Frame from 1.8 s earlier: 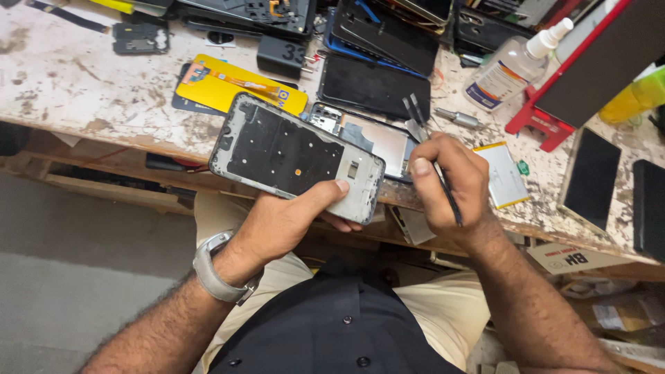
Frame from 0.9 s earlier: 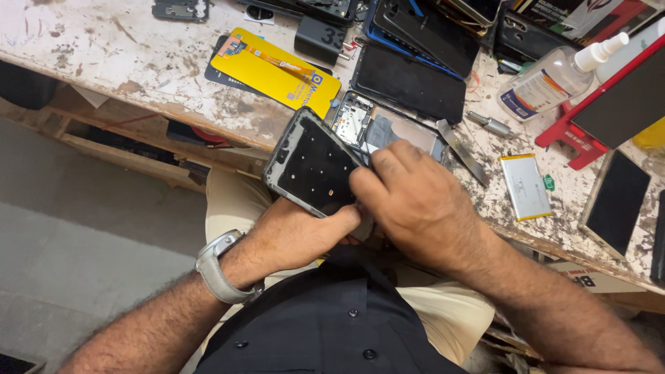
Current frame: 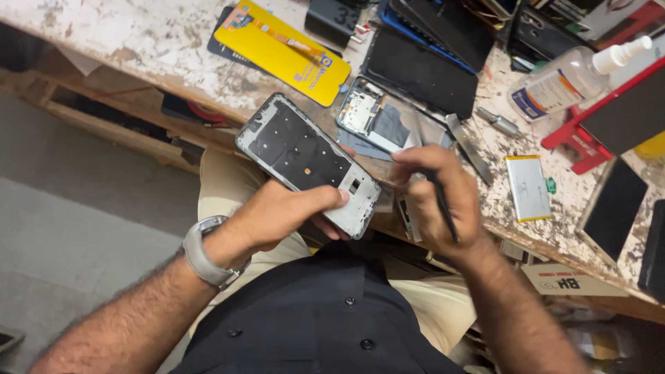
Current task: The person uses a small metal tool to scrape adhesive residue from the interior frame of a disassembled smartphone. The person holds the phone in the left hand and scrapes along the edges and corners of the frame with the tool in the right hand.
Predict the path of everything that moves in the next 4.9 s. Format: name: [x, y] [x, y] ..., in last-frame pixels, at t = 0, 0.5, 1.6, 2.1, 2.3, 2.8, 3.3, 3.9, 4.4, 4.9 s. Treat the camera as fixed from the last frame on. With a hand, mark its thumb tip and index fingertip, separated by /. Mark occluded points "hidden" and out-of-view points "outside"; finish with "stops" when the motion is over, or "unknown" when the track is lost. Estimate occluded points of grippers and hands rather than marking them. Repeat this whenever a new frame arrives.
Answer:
gray and black smartphone frame: [308, 164] [298, 172] stops
black metal tweezers: [441, 199] [389, 203] [376, 211] [375, 210] [373, 207] [376, 205] [375, 201] [384, 207] stops
left hand: [341, 194]/[355, 162] [326, 191]/[335, 189] [322, 190]/[330, 188] [322, 189]/[330, 186] [322, 189]/[330, 188] [324, 190]/[332, 185] stops
right hand: [410, 178]/[402, 157] [373, 196]/[376, 180] [347, 189]/[349, 182] [348, 187]/[348, 179] [347, 184]/[348, 179] [344, 178]/[347, 171] [344, 177]/[347, 170] [353, 187]/[356, 177] [355, 188]/[357, 178] [346, 185]/[349, 176]

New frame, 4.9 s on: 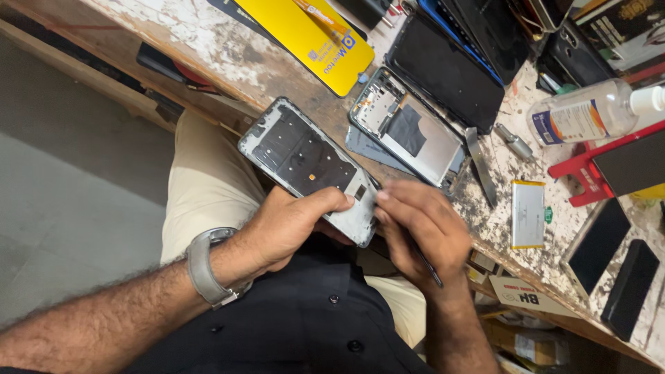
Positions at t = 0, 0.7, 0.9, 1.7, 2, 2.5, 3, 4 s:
gray and black smartphone frame: [310, 170] [311, 170] [312, 170] [313, 171] [312, 170] [311, 169] [312, 170] [340, 182]
black metal tweezers: [409, 237] [406, 224] [406, 221] [408, 225] [412, 221] [411, 218] [410, 220] [388, 166]
left hand: [344, 195]/[352, 190] [343, 197]/[353, 190] [345, 195]/[353, 187] [344, 196]/[353, 189] [345, 197]/[353, 190] [345, 196]/[354, 190] [345, 196]/[353, 188] [365, 234]/[368, 211]
right hand: [372, 200]/[380, 193] [370, 190]/[378, 182] [370, 192]/[377, 183] [369, 189]/[376, 181] [372, 191]/[379, 181] [375, 192]/[383, 183] [371, 190]/[378, 180] [380, 215]/[384, 198]

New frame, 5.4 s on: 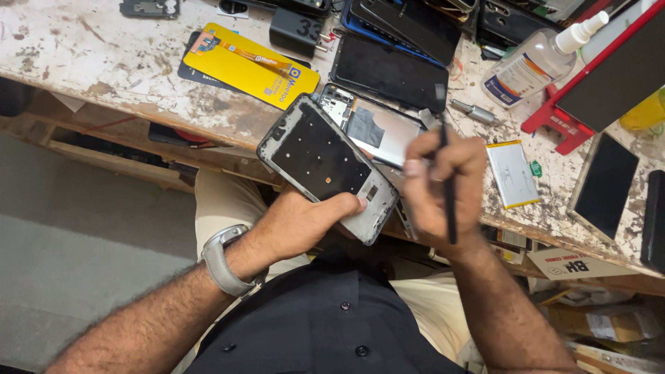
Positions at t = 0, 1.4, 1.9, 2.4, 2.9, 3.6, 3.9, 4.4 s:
gray and black smartphone frame: [327, 169] [321, 179] [320, 182] [318, 183] [315, 185] [291, 179] [286, 178] [283, 181]
black metal tweezers: [448, 179] [404, 173] [403, 171] [400, 167] [394, 166] [386, 186] [387, 198] [369, 219]
left hand: [355, 203]/[356, 194] [351, 217]/[356, 205] [351, 219]/[358, 204] [346, 217]/[355, 190] [344, 220]/[351, 195] [318, 199]/[327, 190] [315, 195]/[323, 190] [311, 195]/[320, 190]
right hand: [417, 168]/[442, 172] [372, 167]/[393, 170] [369, 169]/[391, 172] [365, 171]/[384, 168] [357, 166]/[378, 166] [364, 175]/[364, 153] [359, 187]/[359, 172] [341, 198]/[336, 185]

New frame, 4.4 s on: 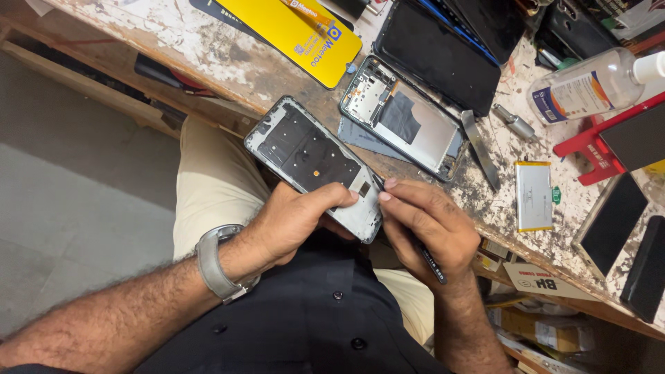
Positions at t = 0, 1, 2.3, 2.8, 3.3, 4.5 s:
black metal tweezers: [412, 239] [412, 238] [401, 220] [396, 204] stops
right hand: [382, 205]/[384, 193] [382, 211]/[384, 197] [370, 192]/[372, 178] [362, 176]/[382, 183] [373, 177]/[390, 183] [369, 178]/[385, 179]

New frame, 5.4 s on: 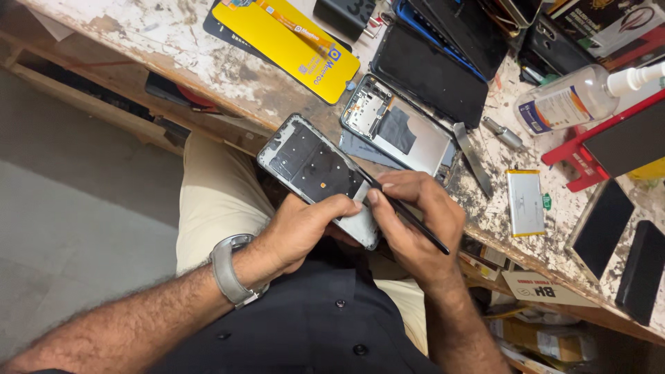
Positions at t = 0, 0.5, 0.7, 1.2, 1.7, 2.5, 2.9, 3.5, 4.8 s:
black metal tweezers: [403, 212] [391, 209] [387, 209] [384, 205] [391, 205] [381, 194] stops
right hand: [373, 193]/[391, 191] [360, 187]/[376, 188] [360, 186]/[373, 187] [357, 186]/[369, 186] [358, 182]/[372, 181] [357, 182]/[367, 179] [350, 176]/[364, 174] [345, 170]/[355, 166] [341, 174]/[349, 169]

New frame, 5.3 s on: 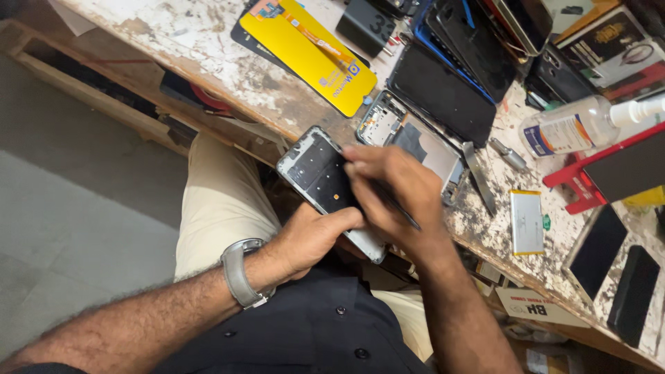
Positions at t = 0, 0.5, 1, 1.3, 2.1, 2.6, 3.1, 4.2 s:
gray and black smartphone frame: [334, 191] [333, 192] [337, 195] [340, 191] [416, 243] [456, 255] [459, 257] [487, 247]
black metal tweezers: [382, 189] [375, 180] [382, 193] [407, 177] [460, 214] [509, 240] [528, 240] [524, 248]
left hand: [357, 216]/[365, 206] [357, 217]/[366, 205] [360, 219]/[369, 207] [365, 219]/[372, 213] [423, 285]/[410, 267] [455, 296]/[474, 223] [485, 263]/[483, 238] [505, 221]/[502, 208]
right hand: [349, 171]/[359, 164] [348, 168]/[354, 164] [346, 165]/[354, 160] [382, 159]/[398, 155] [470, 215]/[482, 204] [509, 225]/[534, 222] [528, 212]/[537, 217] [522, 223]/[534, 224]

